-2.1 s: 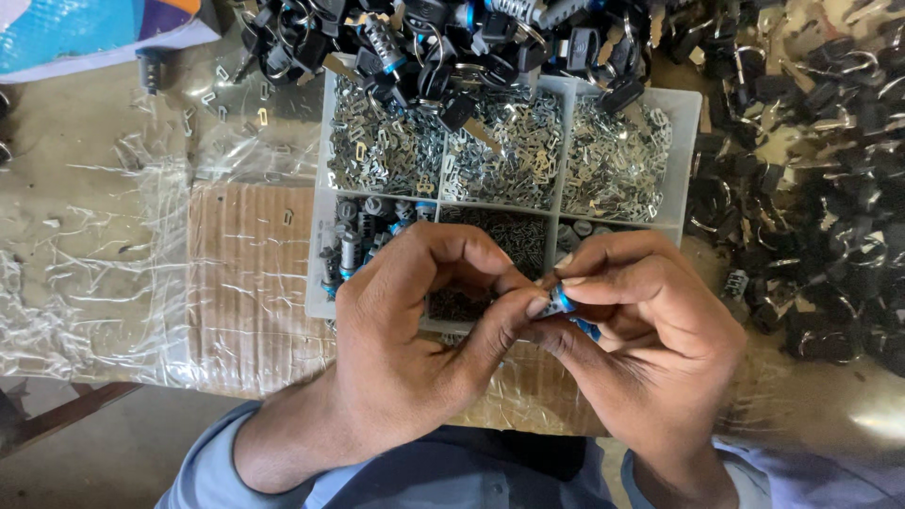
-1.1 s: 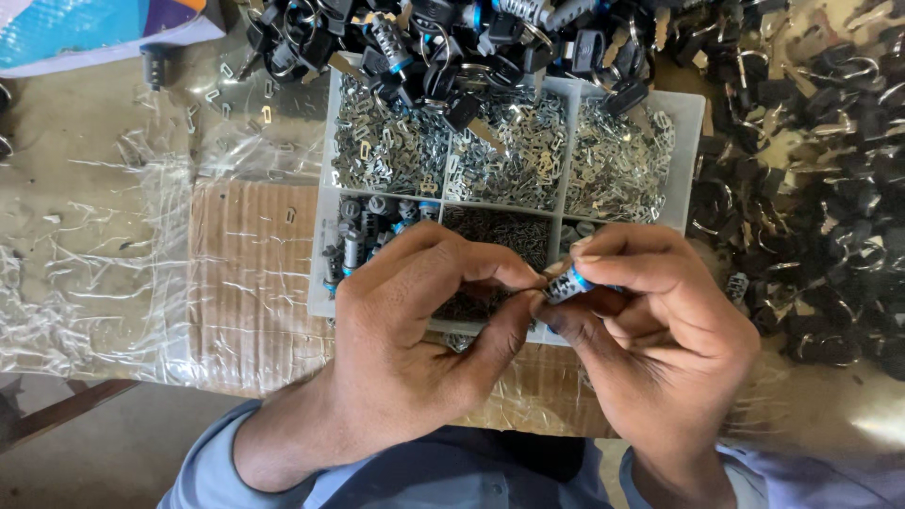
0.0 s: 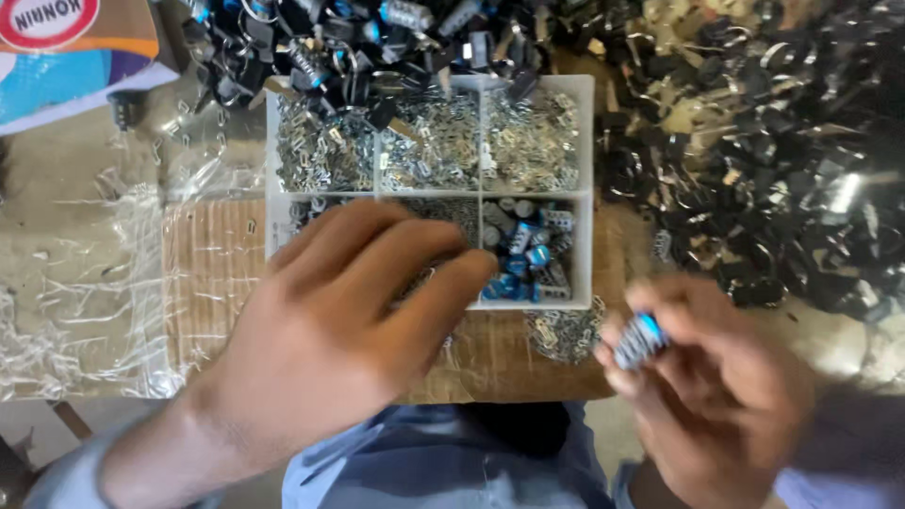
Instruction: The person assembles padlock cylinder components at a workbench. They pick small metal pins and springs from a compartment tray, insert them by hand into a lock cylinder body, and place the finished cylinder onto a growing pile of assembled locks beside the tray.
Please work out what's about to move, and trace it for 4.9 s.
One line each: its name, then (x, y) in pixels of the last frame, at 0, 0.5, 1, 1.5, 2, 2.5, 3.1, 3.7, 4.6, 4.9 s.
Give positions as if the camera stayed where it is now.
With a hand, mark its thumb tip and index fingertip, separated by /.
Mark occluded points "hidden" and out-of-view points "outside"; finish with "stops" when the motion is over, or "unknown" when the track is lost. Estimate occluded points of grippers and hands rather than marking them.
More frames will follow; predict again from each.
grey lock cylinder with blue cap: (639, 341) (573, 449) (604, 411) (674, 344) (683, 328) (458, 453) (475, 454) (464, 448) (467, 426) (462, 447)
pair of black-headed keys on a ring: hidden hidden (395, 399) (617, 376) (618, 359) stops
left hand: (459, 294)/(469, 276) (710, 103)/(714, 104) (377, 401)/(374, 390) (547, 400)/(574, 369) (416, 421)/(433, 406) (353, 395)/(334, 357) (374, 387)/(347, 339) (396, 414)/(365, 354) (447, 443)/(435, 429) (409, 425)/(387, 387)
right hand: (617, 375)/(659, 322) (559, 474)/(583, 437) (587, 434)/(625, 389) (657, 378)/(705, 353) (658, 362)/(708, 335) (449, 491)/(461, 436) (464, 483)/(477, 436) (458, 480)/(471, 429) (461, 460)/(474, 414) (454, 469)/(464, 421)

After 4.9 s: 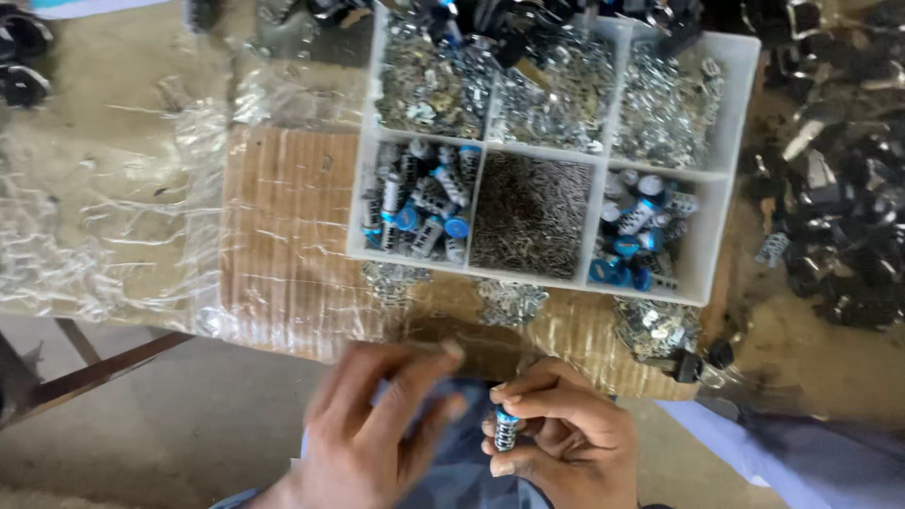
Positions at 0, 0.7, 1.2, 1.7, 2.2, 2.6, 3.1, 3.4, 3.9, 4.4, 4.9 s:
grey lock cylinder with blue cap: (506, 428) (569, 425) (530, 437) (532, 421) (544, 415) (489, 458) (514, 448) (553, 436) (548, 460) (658, 461) (635, 446)
left hand: (457, 400)/(442, 359) (565, 435)/(572, 422) (478, 417)/(477, 375) (496, 453)/(489, 447) (522, 435)/(529, 425) (472, 468)/(455, 432) (414, 423)/(431, 388) (476, 415)/(480, 409) (553, 475)/(568, 457) (597, 411)/(625, 359) (572, 400)/(596, 350)
right hand: (494, 449)/(511, 402) (550, 460)/(577, 411) (517, 467)/(535, 419) (520, 454)/(541, 394) (531, 444)/(551, 391) (481, 501)/(490, 457) (500, 471)/(517, 425) (537, 464)/(566, 407) (546, 480)/(560, 441) (641, 486)/(675, 441) (622, 472)/(657, 428)

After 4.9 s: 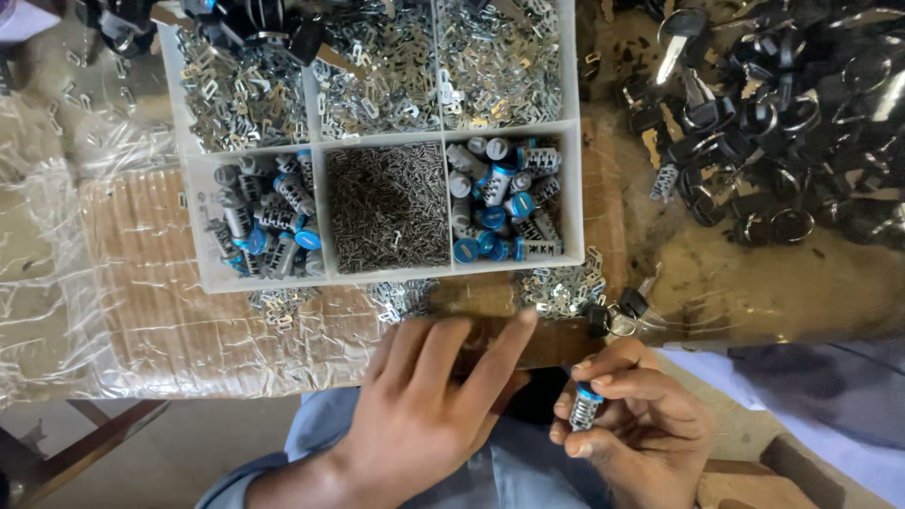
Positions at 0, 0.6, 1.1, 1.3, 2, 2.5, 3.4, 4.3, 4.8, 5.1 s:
grey lock cylinder with blue cap: (585, 407) (553, 415) (495, 412) (489, 422) (563, 426) (558, 412) (510, 386) (513, 412) (636, 390) (697, 379)
left hand: (507, 376)/(511, 323) (489, 398)/(487, 387) (484, 462)/(493, 432) (470, 464)/(467, 449) (502, 355)/(500, 302) (496, 382)/(497, 334) (483, 428)/(476, 414) (518, 457)/(527, 442) (513, 463)/(503, 412) (586, 354)/(601, 301)
right hand: (578, 436)/(603, 386) (538, 442)/(563, 389) (491, 439)/(498, 388) (484, 455)/(495, 398) (548, 463)/(572, 400) (544, 442)/(570, 387) (508, 419)/(520, 362) (519, 445)/(520, 399) (524, 454)/(517, 416) (703, 403)/(702, 382)

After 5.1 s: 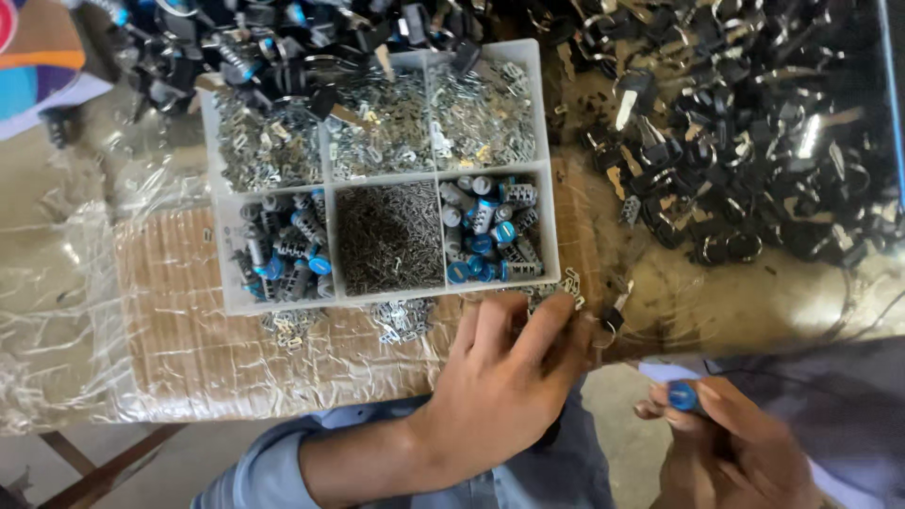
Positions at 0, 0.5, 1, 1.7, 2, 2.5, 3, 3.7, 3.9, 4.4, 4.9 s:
grey lock cylinder with blue cap: (683, 397) (469, 422) hidden hidden hidden hidden hidden hidden hidden hidden hidden
pair of black-headed keys on a ring: (600, 324) (370, 451) hidden hidden hidden hidden hidden hidden hidden hidden hidden
grey lock cylinder with blue cap: hidden hidden hidden (427, 175) (464, 212) (456, 245) (452, 249) (457, 233) (457, 223) (455, 248) (458, 244)
left hand: (568, 365)/(578, 316) (419, 434)/(401, 414) (384, 460)/(404, 438) (414, 242)/(400, 231) (417, 250)/(414, 226) (415, 259)/(405, 238) (422, 263)/(407, 251) (402, 229)/(383, 213) (421, 238)/(401, 233) (427, 250)/(413, 238) (416, 258)/(403, 240)
right hand: (690, 421)/(687, 399) (488, 432)/(491, 413) (477, 420)/(481, 376) (433, 202)/(430, 145) (466, 264)/(475, 188) (459, 268)/(466, 221) (454, 274)/(462, 232) (458, 256)/(465, 204) (457, 258)/(470, 201) (458, 264)/(465, 230) (462, 260)/(469, 226)

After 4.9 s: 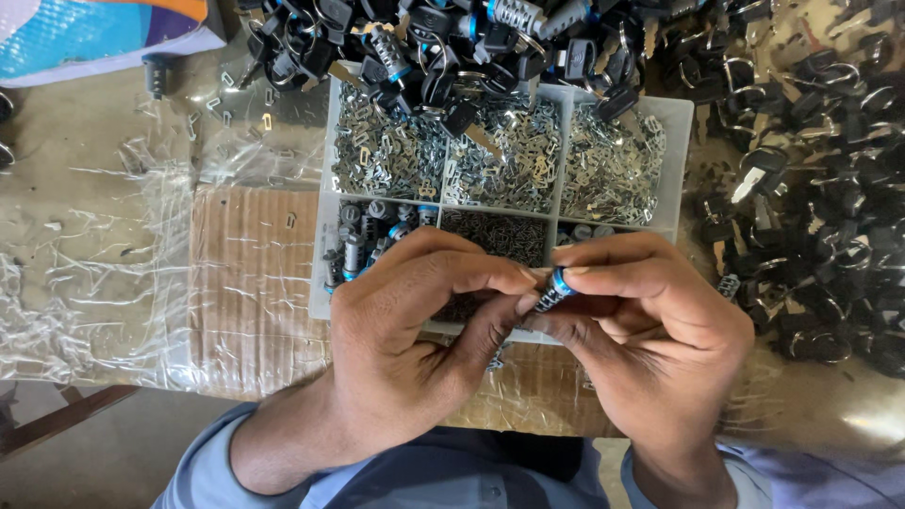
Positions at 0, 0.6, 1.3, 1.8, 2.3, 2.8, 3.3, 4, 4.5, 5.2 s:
grey lock cylinder with blue cap: (554, 290) (573, 263) (551, 280) (569, 268) (571, 267) (555, 283) (552, 291) (582, 261) (570, 273) (570, 272)
left hand: (515, 299)/(512, 281) (516, 271)/(501, 266) (540, 306)/(516, 285) (530, 298)/(525, 273) (532, 294)/(527, 273) (527, 301)/(517, 273) (526, 304)/(515, 290) (524, 289)/(503, 281) (520, 268)/(533, 249) (524, 287)/(521, 273)
right hand: (554, 306)/(573, 276) (560, 292)/(591, 240) (554, 298)/(572, 270) (565, 293)/(596, 240) (564, 294)/(597, 241) (559, 300)/(577, 259) (550, 304)/(567, 269) (565, 290)/(599, 233) (558, 293)/(587, 254) (561, 295)/(595, 242)

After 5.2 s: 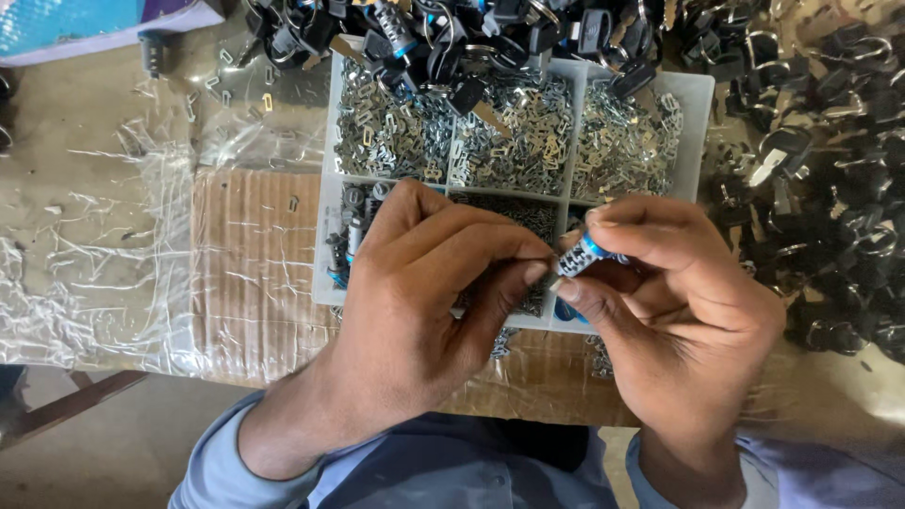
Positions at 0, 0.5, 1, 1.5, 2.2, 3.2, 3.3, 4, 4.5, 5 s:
grey lock cylinder with blue cap: (580, 256) (573, 268) (587, 249) (577, 266) (566, 261) (575, 259) (568, 263) (618, 472) (599, 441) (746, 400)
pair of black-headed keys on a ring: hidden hidden hidden hidden hidden hidden hidden hidden (544, 268) (675, 389)
left hand: (532, 272)/(530, 257) (556, 285)/(540, 264) (551, 271)/(529, 256) (550, 279)/(546, 257) (543, 277)/(534, 263) (536, 280)/(533, 265) (538, 278)/(535, 262) (760, 305)/(760, 287) (480, 322)/(485, 308) (623, 420)/(640, 403)
right hand: (570, 281)/(607, 225) (568, 283)/(592, 250) (577, 276)/(612, 219) (569, 282)/(593, 246) (563, 275)/(588, 249) (574, 281)/(599, 254) (575, 289)/(598, 268) (592, 504)/(637, 464) (585, 467)/(622, 439) (717, 428)/(783, 408)

